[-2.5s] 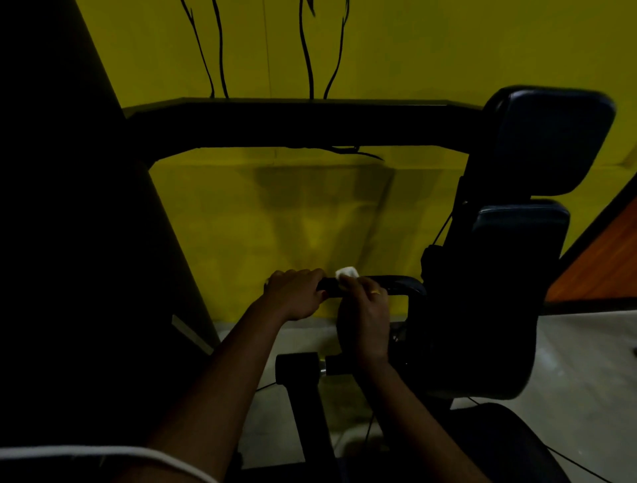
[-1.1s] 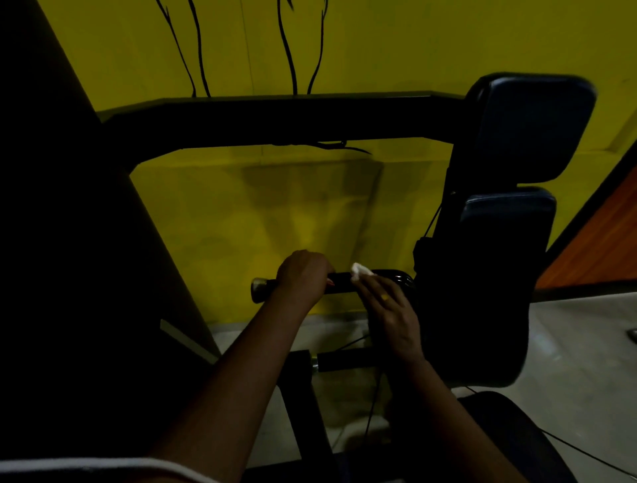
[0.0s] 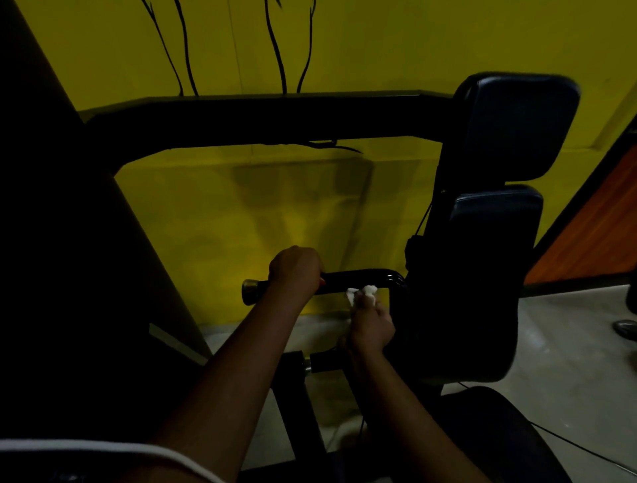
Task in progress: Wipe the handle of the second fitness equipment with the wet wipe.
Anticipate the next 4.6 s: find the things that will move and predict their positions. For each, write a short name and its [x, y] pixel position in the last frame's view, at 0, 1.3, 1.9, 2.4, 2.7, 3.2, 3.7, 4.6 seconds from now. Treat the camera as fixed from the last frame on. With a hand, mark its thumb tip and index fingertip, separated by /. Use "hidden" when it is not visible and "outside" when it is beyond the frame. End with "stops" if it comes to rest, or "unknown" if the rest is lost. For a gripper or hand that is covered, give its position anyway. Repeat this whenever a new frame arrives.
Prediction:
white wet wipe: [362, 294] [412, 271] [367, 266] [398, 284] [402, 297] [407, 316] [410, 292] [390, 276]
left hand: [317, 276]/[317, 272] [358, 280]/[358, 266] [355, 280]/[354, 268] [351, 284]/[352, 274] [354, 288]/[371, 261] [353, 293]/[366, 266] stops
right hand: [364, 293]/[361, 291] [409, 277]/[409, 277] [377, 273]/[372, 265] [400, 307]/[402, 282] [399, 314]/[402, 299] [387, 324]/[390, 309] [411, 305]/[419, 298] [397, 280]/[389, 285]

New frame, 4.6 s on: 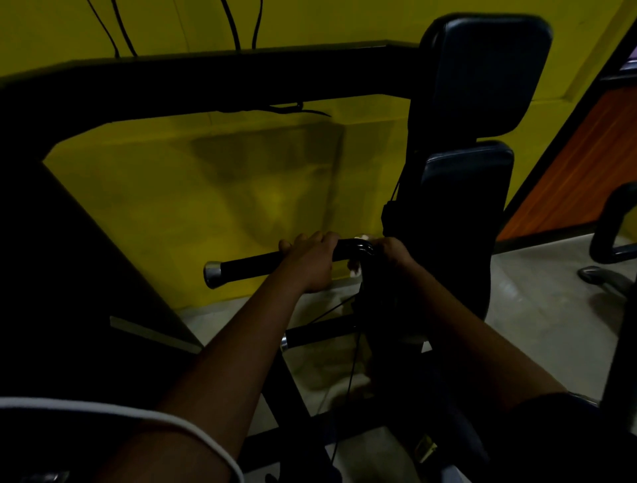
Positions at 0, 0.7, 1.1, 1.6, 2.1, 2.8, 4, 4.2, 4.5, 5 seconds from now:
white wet wipe: [361, 245] [380, 269] [367, 267] [368, 286] [374, 285] [381, 283] [360, 294] [356, 265] [386, 281] [386, 300]
left hand: [322, 264]/[335, 238] [323, 265]/[335, 234] [336, 272]/[337, 230] [335, 274]/[338, 227] [337, 275]/[338, 227] [336, 276]/[338, 226] [333, 276]/[337, 226] [335, 277]/[337, 227] [337, 277]/[338, 228] [330, 297]/[334, 252]
right hand: [369, 248]/[360, 254] [369, 289]/[363, 289] [365, 291]/[360, 268] [366, 310]/[361, 295] [358, 293]/[356, 285] [381, 286]/[386, 279] [355, 280]/[359, 291] [368, 257]/[363, 262] [384, 281]/[373, 284] [386, 306]/[389, 291]

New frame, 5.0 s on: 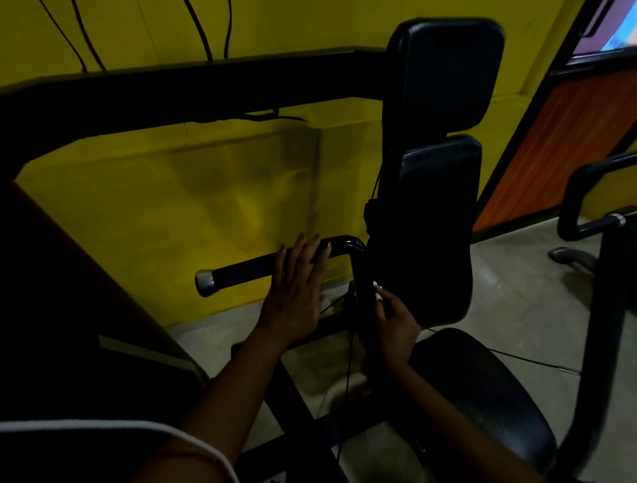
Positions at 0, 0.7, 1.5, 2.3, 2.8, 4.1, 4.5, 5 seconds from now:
white wet wipe: [377, 292] [370, 318] [377, 308] hidden hidden [353, 331] [325, 343] [340, 305]
left hand: [323, 294]/[324, 249] [305, 333]/[307, 311] stops
right hand: [378, 298]/[379, 283] [372, 316]/[372, 306] [375, 310]/[374, 311] [350, 320]/[341, 311] [337, 322]/[334, 315] [357, 325]/[348, 330] [331, 337]/[331, 320] [350, 322]/[344, 312]

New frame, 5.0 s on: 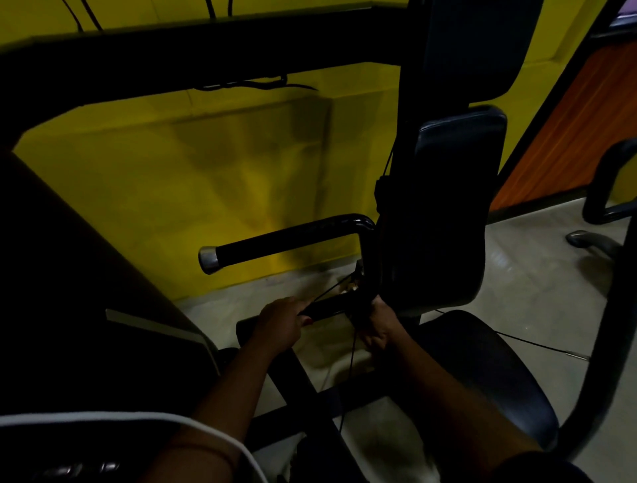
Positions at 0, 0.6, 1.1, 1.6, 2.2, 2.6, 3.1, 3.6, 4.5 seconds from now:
white wet wipe: [347, 285] [357, 306] hidden hidden hidden [328, 293] [284, 310] [288, 318] [296, 331]
left hand: [309, 313]/[313, 290] [310, 313]/[313, 290] [304, 314]/[302, 303] [297, 325]/[298, 299] [287, 341]/[291, 314] [283, 333]/[277, 305] [275, 326]/[275, 309] [268, 316]/[274, 319] [283, 333]/[275, 324]
right hand: [357, 302]/[351, 293] [361, 303]/[358, 299] [335, 303]/[329, 298] [341, 295]/[344, 294] [325, 308]/[316, 297] [314, 329]/[305, 313] [297, 330]/[291, 314] [285, 299]/[285, 292] [297, 334]/[293, 340]

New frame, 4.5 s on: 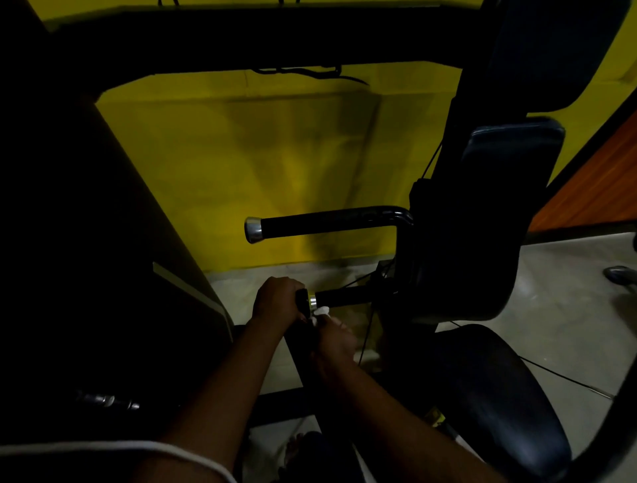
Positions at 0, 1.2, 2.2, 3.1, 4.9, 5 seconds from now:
white wet wipe: [320, 313] [369, 296] hidden hidden [320, 317] [335, 307]
left hand: [309, 312]/[301, 303] [304, 312]/[318, 289] [306, 307]/[315, 286] [302, 311]/[302, 291] [303, 314]/[304, 286] [302, 315]/[305, 285]
right hand: [321, 316]/[317, 320] [370, 300]/[373, 297] [346, 288]/[344, 278] [344, 305]/[325, 290] [333, 318]/[333, 314] [335, 314]/[334, 311]

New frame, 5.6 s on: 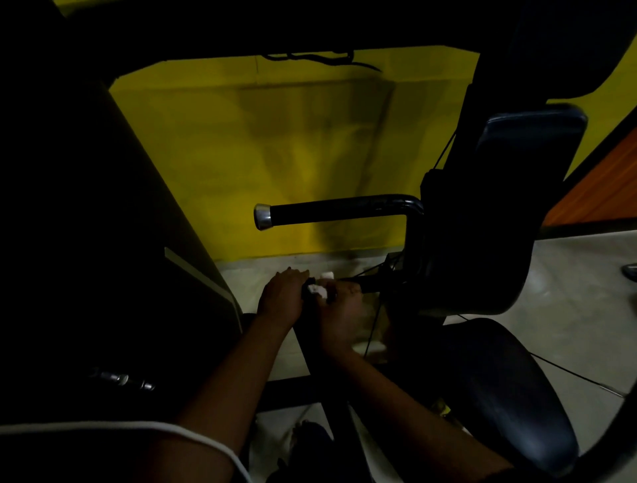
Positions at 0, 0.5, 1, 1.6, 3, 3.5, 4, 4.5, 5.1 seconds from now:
white wet wipe: [320, 286] [302, 284] [307, 284] [287, 278] hidden hidden [283, 295] [308, 289] [318, 277]
left hand: [305, 287]/[307, 266] [291, 300]/[291, 274] [281, 314]/[286, 276] [284, 302]/[276, 279] [258, 306]/[264, 308] [261, 301]/[272, 300] [272, 286]/[278, 291] [276, 291]/[280, 277] [300, 289]/[304, 272]
right hand: [317, 291]/[318, 288] [304, 309]/[298, 292] [323, 316]/[308, 285] [299, 299]/[285, 269] [270, 298]/[258, 251] unknown

